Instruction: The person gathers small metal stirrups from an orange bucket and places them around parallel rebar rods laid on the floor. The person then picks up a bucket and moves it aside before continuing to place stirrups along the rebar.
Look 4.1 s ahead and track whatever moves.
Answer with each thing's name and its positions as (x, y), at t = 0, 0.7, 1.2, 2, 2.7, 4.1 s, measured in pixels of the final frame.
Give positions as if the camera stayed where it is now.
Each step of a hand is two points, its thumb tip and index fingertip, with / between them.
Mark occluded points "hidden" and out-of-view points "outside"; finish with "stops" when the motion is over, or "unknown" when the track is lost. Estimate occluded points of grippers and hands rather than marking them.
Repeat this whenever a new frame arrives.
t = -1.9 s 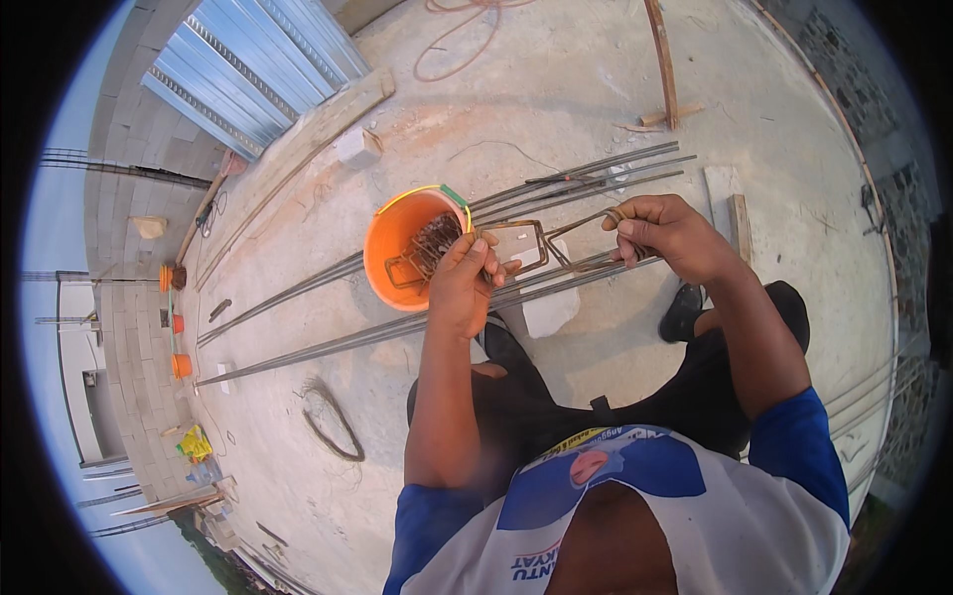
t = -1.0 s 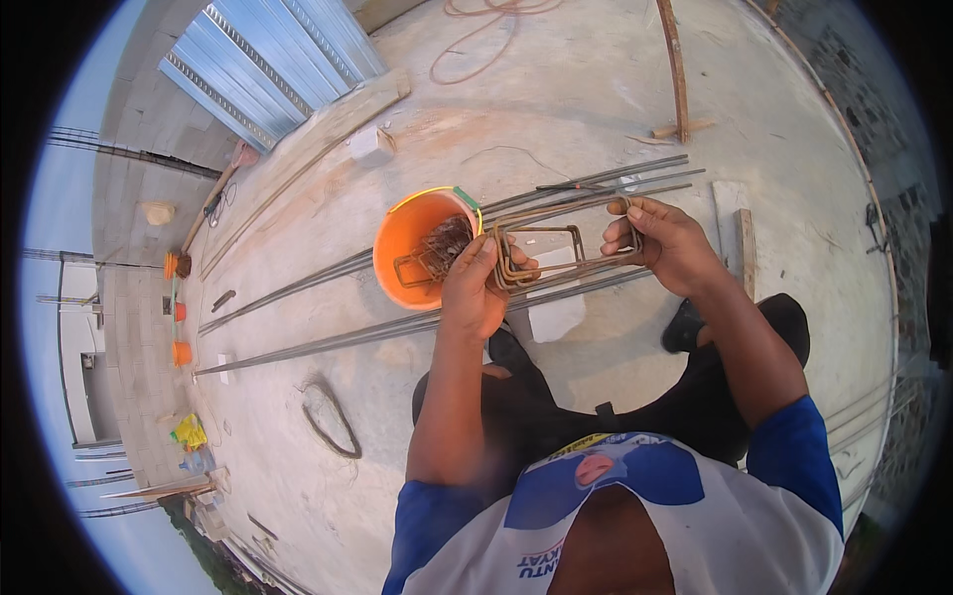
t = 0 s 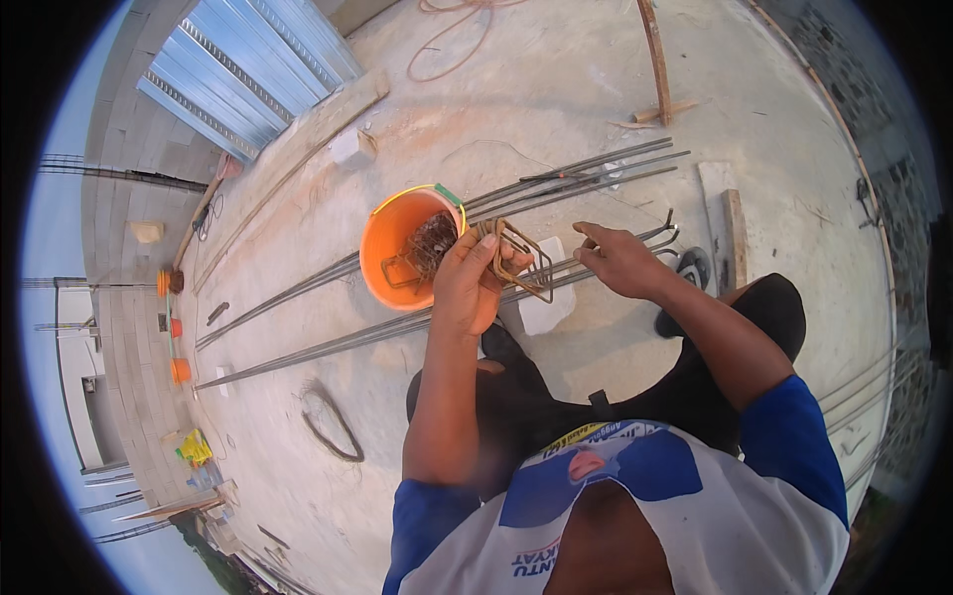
bundle of rusty metal stirrups: (515, 257) (534, 247) (547, 255) (625, 222) (429, 233) (373, 291)
left hand: (487, 235)/(500, 228) (529, 237)/(538, 232) (543, 244)/(546, 244) (570, 247)/(565, 233) (408, 221)/(422, 214) (358, 272)/(359, 263)
right hand: (579, 256)/(575, 235) (552, 281)/(547, 287) (557, 278)/(557, 285) (629, 236)/(625, 243) (514, 216)/(519, 201) (436, 216)/(442, 218)

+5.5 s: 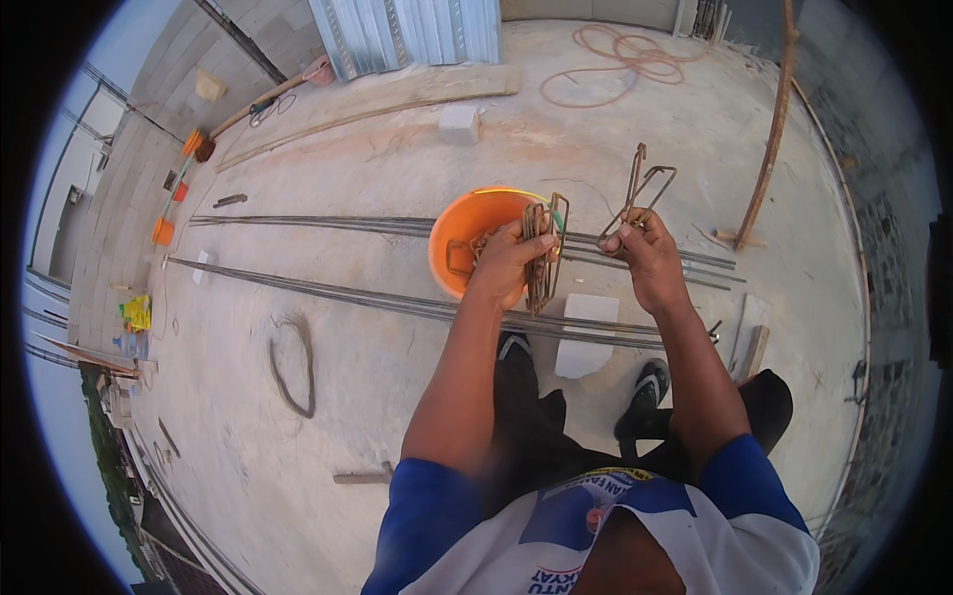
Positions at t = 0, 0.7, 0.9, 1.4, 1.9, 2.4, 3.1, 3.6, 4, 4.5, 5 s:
bundle of rusty metal stirrups: (539, 254) (542, 273) (541, 275) (533, 268) (527, 271) (541, 269) (547, 273) (540, 280) (539, 278) (538, 285) (478, 277)
rusty rectangular stirrup: (636, 196) (603, 256) (618, 265) (587, 254) (579, 277) (587, 265) (605, 261) (611, 284) (620, 258) (591, 259) hidden
left hand: (552, 235)/(551, 228) (563, 252)/(561, 249) (549, 244)/(548, 244) (531, 230)/(540, 225) (532, 231)/(540, 228) (549, 244)/(554, 232) (566, 245)/(566, 245) (558, 254)/(559, 242) (545, 246)/(548, 241) (537, 241)/(546, 239) (456, 245)/(464, 237)
right hand: (622, 229)/(620, 225) (624, 249)/(622, 265) (643, 259)/(638, 273) (597, 287)/(591, 292) (588, 295)/(578, 299) (585, 282)/(574, 275) (606, 258)/(604, 255) (614, 281)/(613, 290) (636, 278)/(624, 277) (612, 318)/(613, 307) (566, 293)/(564, 278)

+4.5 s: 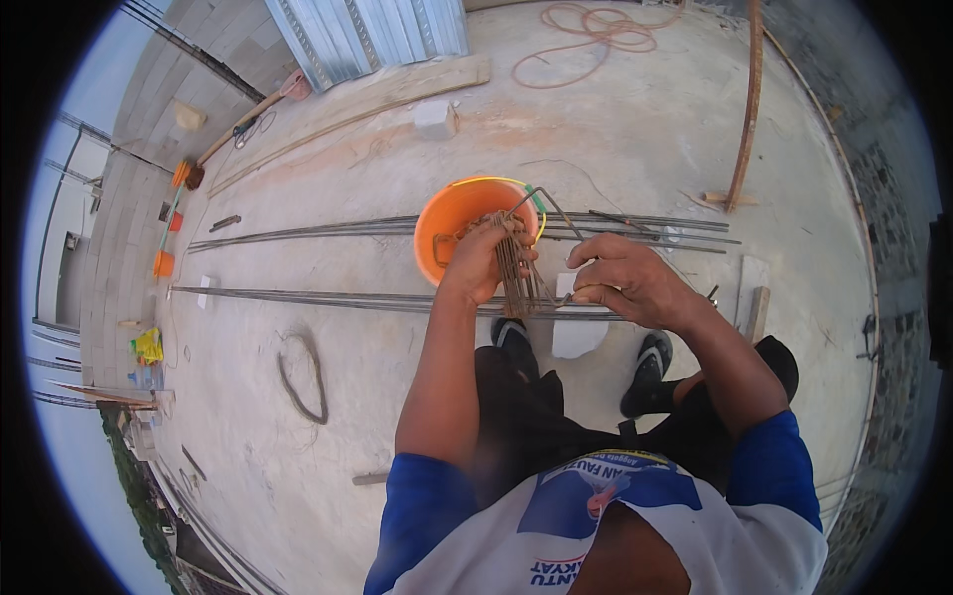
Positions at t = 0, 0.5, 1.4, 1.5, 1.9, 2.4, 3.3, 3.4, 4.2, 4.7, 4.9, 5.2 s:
bundle of rusty metal stirrups: (514, 269) (452, 269) (411, 268) (410, 268) (420, 267) (427, 267) (427, 268) (423, 270) (522, 258) (574, 261) (581, 255) (594, 264)
rusty rectangular stirrup: hidden hidden hidden hidden (477, 219) (466, 222) (469, 198) (473, 184) (627, 240) (665, 245) (661, 245) (646, 235)
left hand: (507, 227)/(517, 223) (427, 241)/(435, 231) (397, 264)/(399, 253) (397, 262)/(399, 253) (408, 256)/(410, 246) (419, 247)/(421, 238) (414, 242)/(416, 234) (412, 243)/(413, 235) (521, 230)/(524, 218) (573, 230)/(579, 218) (578, 232)/(582, 218) (599, 253)/(598, 232)
right hand: (585, 295)/(585, 283) (545, 275)/(542, 260) (499, 266)/(498, 257) (497, 268)/(497, 258) (481, 232)/(484, 230) (473, 229)/(477, 217) (482, 202)/(483, 195) (477, 196)/(479, 193) (626, 234)/(626, 236) (668, 209)/(658, 215) (662, 212)/(653, 219) (654, 195)/(642, 202)

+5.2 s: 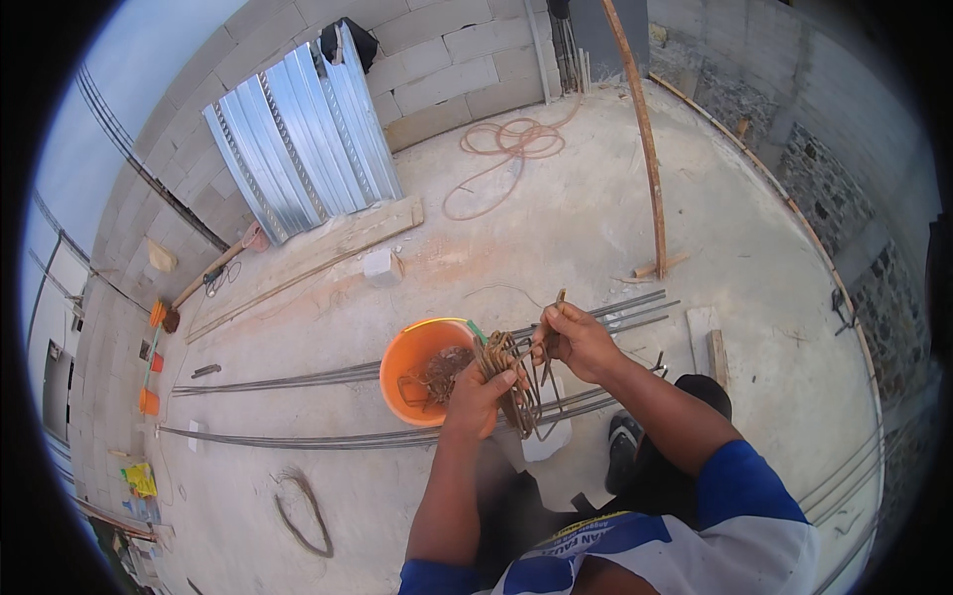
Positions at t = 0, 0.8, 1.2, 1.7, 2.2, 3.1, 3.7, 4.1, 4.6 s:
bundle of rusty metal stirrups: (511, 382) (476, 385) (477, 380) (477, 380) (464, 390) (481, 398) (461, 398) (457, 402) (448, 406)
rusty rectangular stirrup: (552, 345) (504, 386) (505, 384) (505, 383) (535, 351) (555, 349) (488, 383) (478, 374) (490, 377)
left hand: (512, 373)/(510, 356) (456, 356)/(457, 351) (445, 352)/(452, 347) (452, 353)/(458, 340) (450, 363)/(451, 350) (477, 374)/(483, 358) (445, 371)/(447, 360) (448, 373)/(449, 362) (432, 385)/(434, 366)
right hand: (551, 310)/(544, 319) (509, 414)/(500, 401) (511, 414)/(507, 409) (512, 409)/(510, 409) (545, 352)/(558, 348) (571, 323)/(564, 325) (531, 410)/(523, 404) (515, 402)/(513, 391) (517, 390)/(505, 398)

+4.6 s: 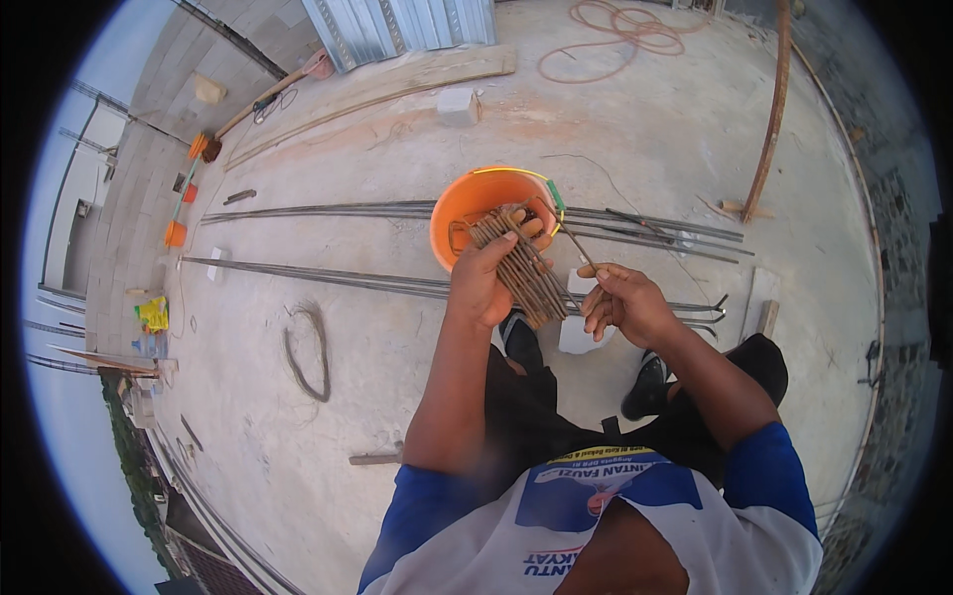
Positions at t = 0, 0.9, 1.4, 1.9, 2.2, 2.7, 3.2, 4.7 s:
bundle of rusty metal stirrups: (521, 266) (392, 277) (389, 272) (401, 268) (413, 264) (440, 263) (464, 264) (404, 262)
rusty rectangular stirrup: hidden hidden (500, 241) (498, 221) (530, 193) (532, 209) (554, 193) hidden
left hand: (512, 235)/(518, 214) (361, 255)/(360, 243) (362, 260)/(362, 251) (382, 250)/(384, 242) (390, 242)/(391, 233) (420, 233)/(426, 224) (451, 236)/(458, 214) (384, 248)/(387, 244)
right hand: (602, 272)/(582, 277) (587, 293)/(587, 282) (509, 259)/(514, 252) (521, 208)/(523, 206) (569, 179)/(561, 178) (588, 197)/(572, 192) (613, 199)/(598, 189) (522, 208)/(524, 212)

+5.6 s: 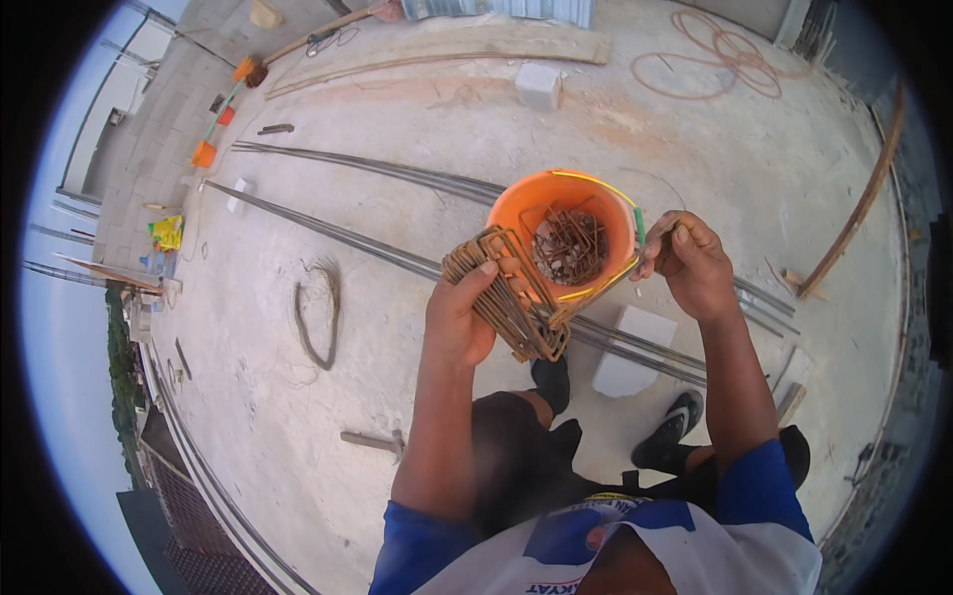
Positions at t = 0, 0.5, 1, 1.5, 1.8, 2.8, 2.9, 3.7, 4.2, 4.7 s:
bundle of rusty metal stirrups: (506, 295) (508, 298) (480, 285) stops
rusty rectangular stirrup: (603, 275) (522, 296) (484, 253) (459, 252) (465, 246) (466, 240) (469, 236) stops
rusty rectangular stirrup: hidden hidden (580, 226) (567, 232) (580, 226) (577, 230) (578, 233) (566, 236) (583, 233) (616, 218)
left hand: (491, 264)/(497, 244) (509, 283)/(511, 264) (460, 262)/(459, 253) (449, 271)/(442, 257) (454, 270)/(449, 252) (471, 257)/(468, 242) (473, 252)/(470, 236) (472, 252)/(470, 237) (473, 249)/(471, 236) (482, 247)/(485, 233)
right hand: (678, 229)/(649, 230) (544, 207)/(518, 223) (590, 235)/(593, 235) (588, 250)/(587, 256) (589, 259)/(590, 261) (585, 206)/(595, 214) (588, 208)/(598, 215) (577, 246)/(595, 248) (607, 212)/(600, 188) (622, 199)/(631, 196)

